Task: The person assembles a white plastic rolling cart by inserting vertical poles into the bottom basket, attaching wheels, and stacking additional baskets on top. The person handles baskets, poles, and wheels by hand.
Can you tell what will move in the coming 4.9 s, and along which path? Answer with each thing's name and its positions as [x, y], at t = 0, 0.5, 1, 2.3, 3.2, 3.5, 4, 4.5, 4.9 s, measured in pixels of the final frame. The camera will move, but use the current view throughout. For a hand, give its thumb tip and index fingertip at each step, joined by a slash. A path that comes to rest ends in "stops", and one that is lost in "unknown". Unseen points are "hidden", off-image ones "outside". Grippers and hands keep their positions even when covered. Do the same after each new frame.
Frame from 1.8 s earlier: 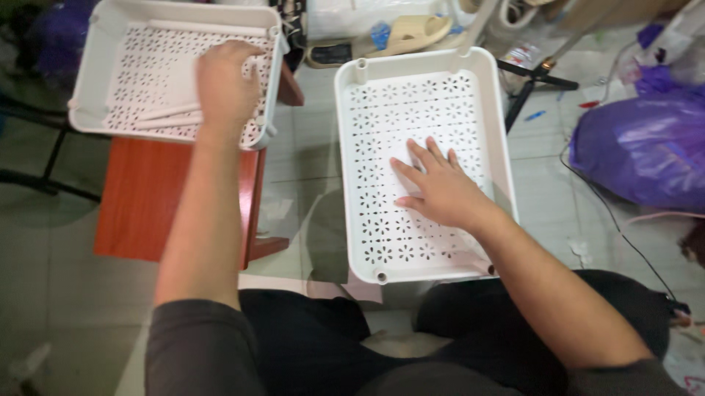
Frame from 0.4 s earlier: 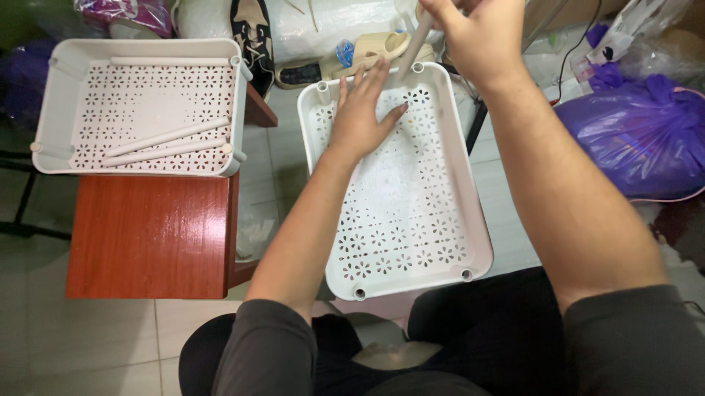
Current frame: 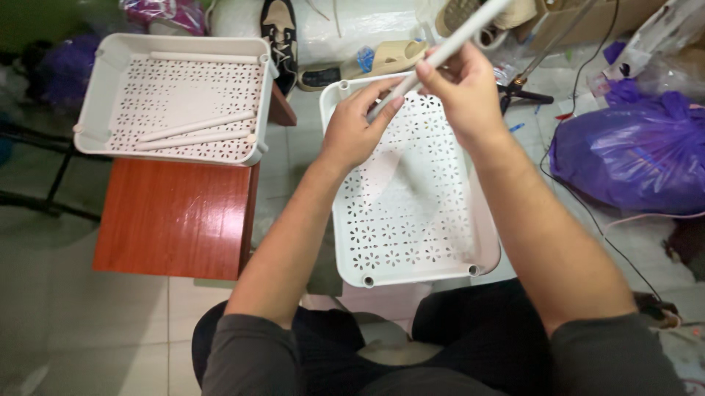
white perforated basket: [408, 181] [408, 181] [408, 181] [408, 181] [409, 146] [406, 127] [408, 125] [403, 117] [421, 105]
white wheeled basket base with poles: hidden hidden hidden hidden [420, 248] [416, 224] [431, 222] [429, 222] [438, 227]
white plastic pole: [441, 55] [321, 81] [176, 87] [218, 76] stops
white plastic pole: hidden hidden hidden hidden hidden hidden hidden [444, 211] [475, 201]
left hand: [403, 102]/[400, 78] [282, 110]/[281, 93] [191, 103]/[196, 95] [326, 154]/[323, 140] [382, 256]/[393, 244] [384, 224]/[387, 215] [418, 220]/[421, 206] [427, 199]/[432, 196] [456, 149]/[453, 145]
right hand: [421, 65]/[430, 51] [382, 176]/[379, 164] [381, 204]/[377, 193] [446, 171]/[447, 156] [482, 194]/[496, 183] [475, 164]/[489, 156] [485, 183]/[475, 167] [455, 211]/[438, 203] [480, 170]/[452, 168]

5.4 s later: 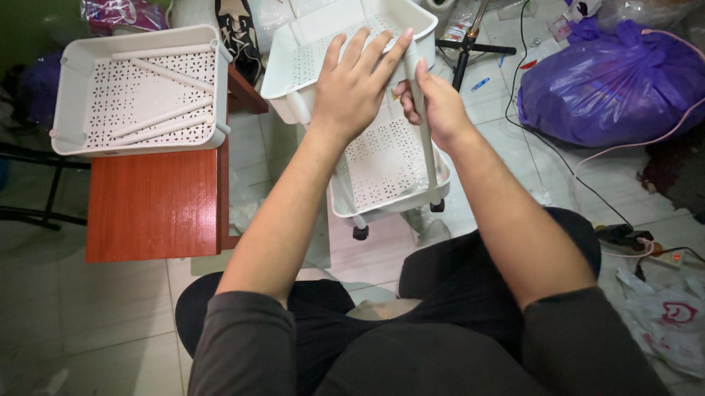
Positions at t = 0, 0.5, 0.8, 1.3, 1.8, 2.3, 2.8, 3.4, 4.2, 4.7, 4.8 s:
white perforated basket: [344, 53] [349, 51] [354, 49] [349, 49] [344, 48] [344, 47] [346, 46] [336, 80] [343, 103] [349, 89] [348, 92]
white wheeled basket base with poles: [388, 165] [387, 163] [385, 164] [371, 163] [355, 170] [362, 162] [364, 162] [327, 192] [364, 182] [349, 175] [352, 174]
white plastic pole: [424, 126] [426, 132] [428, 132] [424, 128] [413, 126] [421, 127] [421, 129] [369, 195] hidden hidden hidden
left hand: [384, 72]/[407, 29] [389, 68]/[411, 26] [399, 67]/[414, 23] [306, 91]/[308, 71] [312, 89]/[313, 76] [317, 89]/[322, 76] [317, 89]/[320, 78] [291, 147]/[292, 134] [246, 139]/[259, 129] [337, 173]/[342, 151] [336, 158]/[347, 150]
right hand: [425, 62]/[401, 93] [429, 58]/[416, 95] [432, 59]/[420, 97] [431, 60]/[411, 91] [329, 129]/[328, 125] [332, 106]/[316, 126] [331, 113]/[321, 139] [378, 155]/[364, 146] [396, 138]/[398, 130] [366, 155]/[374, 144] [367, 151]/[377, 140]

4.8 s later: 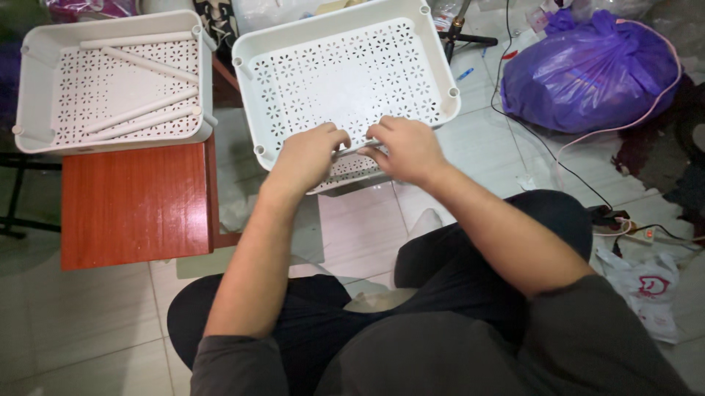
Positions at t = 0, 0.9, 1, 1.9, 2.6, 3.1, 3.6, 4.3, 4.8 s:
white perforated basket: [345, 86] [333, 67] [331, 60] [307, 66] [303, 68] [303, 66] [304, 70] [312, 76] [309, 79]
white wheeled basket base with poles: [350, 171] [352, 152] [350, 148] [356, 170] [361, 166] [376, 156] [390, 141] [399, 138] [396, 142]
white plastic pole: hidden [416, 145] [415, 143] [387, 163] [388, 154] [391, 154] [391, 157] [401, 162] [401, 166]
left hand: [333, 155]/[344, 146] [298, 124]/[312, 118] [285, 120]/[298, 107] [377, 117]/[368, 102] [381, 112]/[369, 94] [378, 112]/[368, 96] [383, 123]/[375, 100] [395, 134]/[403, 101] [398, 134]/[396, 92]
right hand: [365, 146]/[375, 135] [438, 89]/[416, 90] [436, 86]/[407, 93] [387, 119]/[370, 140] [388, 114]/[378, 144] [417, 80]/[399, 106] [419, 29]/[393, 49] [427, 35]/[403, 56] [420, 47]/[412, 73]

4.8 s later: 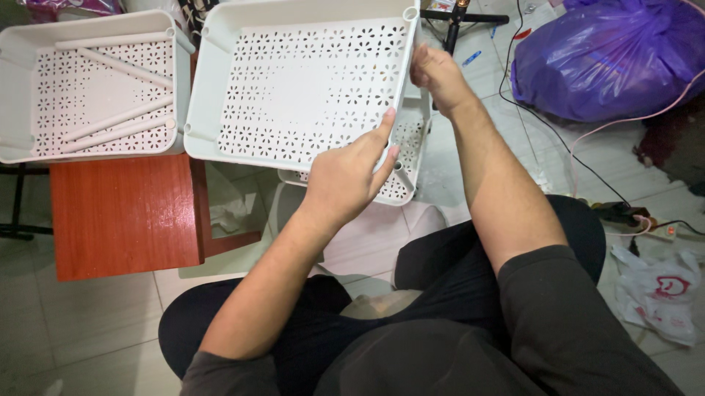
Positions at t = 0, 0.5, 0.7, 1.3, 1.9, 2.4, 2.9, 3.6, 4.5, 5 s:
white perforated basket: [302, 88] [323, 102] [326, 108] [325, 106] [320, 100] [311, 97] [272, 108] [232, 166] [156, 140] [91, 137]
white wheeled basket base with poles: [391, 165] [318, 179] [317, 181] [351, 164] stops
white plastic pole: [403, 178] hidden hidden hidden hidden [404, 200] stops
left hand: [396, 151]/[393, 107] [417, 179]/[417, 142] [419, 185]/[420, 151] [402, 186]/[416, 150] [408, 184]/[420, 148] [327, 173]/[320, 167] [325, 172]/[324, 171] [205, 154]/[109, 138] [39, 171]/[51, 150] [40, 158]/[21, 168]
right hand: [424, 46]/[416, 74] [464, 44]/[422, 37] [472, 43]/[424, 44] [442, 65]/[420, 57] [442, 59]/[420, 50] [451, 41]/[423, 33] [378, 167]/[379, 136] [355, 192]/[363, 163] [246, 131]/[273, 64] [174, 123]/[181, 63]

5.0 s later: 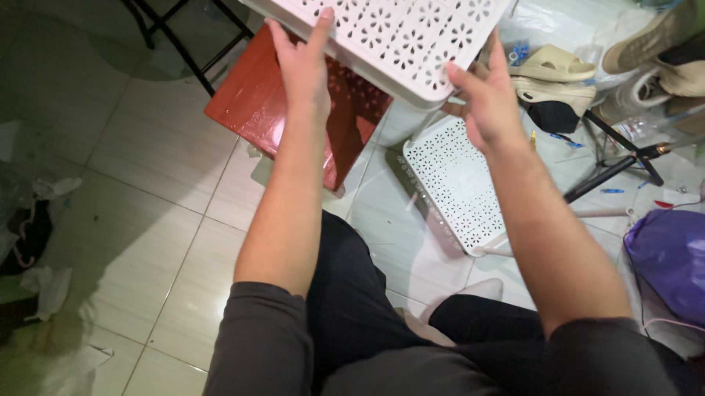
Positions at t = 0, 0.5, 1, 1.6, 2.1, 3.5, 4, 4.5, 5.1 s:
white perforated basket: [391, 33] [363, 23] [357, 16] [358, 8] [381, 13] stops
white wheeled basket base with poles: [463, 181] [463, 181] [463, 181] [463, 181] [463, 181] [492, 191] [496, 180] [500, 175] [477, 153]
white plastic pole: [498, 252] [498, 252] [498, 252] [498, 252] [498, 252] [558, 269] [639, 213] [656, 236] [613, 243]
white plastic pole: [422, 123] [422, 123] [422, 123] [422, 123] [422, 123] [413, 149] [458, 96] [491, 91] [564, 122]
left hand: [324, 17]/[278, 9] [347, 31]/[286, 12] [354, 30]/[286, 15] [346, 33]/[284, 16] [455, 84]/[464, 76] [414, 185]/[414, 184] [429, 167]/[431, 167] [458, 162]/[454, 159] [503, 199]/[529, 150]
right hand: [450, 68]/[490, 21] [441, 40]/outside [441, 37]/outside [461, 43]/[489, 9] [536, 177]/[542, 155] [576, 272]/[560, 268] [524, 248]/[530, 214] [494, 212]/[491, 191] [490, 213]/[498, 206]

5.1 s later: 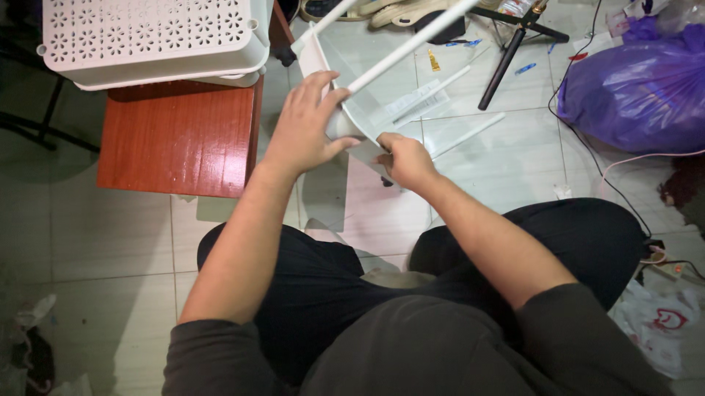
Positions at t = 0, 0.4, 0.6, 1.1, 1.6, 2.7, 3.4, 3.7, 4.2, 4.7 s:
white plastic pole: [468, 135] [440, 163] [440, 166] [398, 170] stops
white plastic pole: [410, 46] [451, 95] [450, 114] [450, 125] [447, 133] [454, 137] [461, 118] [452, 128] [377, 89] [313, 73]
left hand: [357, 144]/[347, 91] [373, 166]/[383, 111] [372, 171]/[387, 121] [364, 179]/[380, 113] [367, 181]/[375, 107] [366, 181]/[385, 113] [382, 133]/[372, 114] [376, 127]/[364, 117] [303, 89]/[290, 72] [291, 71]/[294, 67]
right hand: [377, 158]/[380, 149] [370, 178]/[373, 164] [367, 179]/[366, 165] [393, 160]/[396, 153] [371, 154]/[387, 148] [376, 157]/[394, 153] [384, 136]/[376, 119] [384, 134]/[376, 111] [427, 105]/[427, 92] [380, 138]/[377, 109]

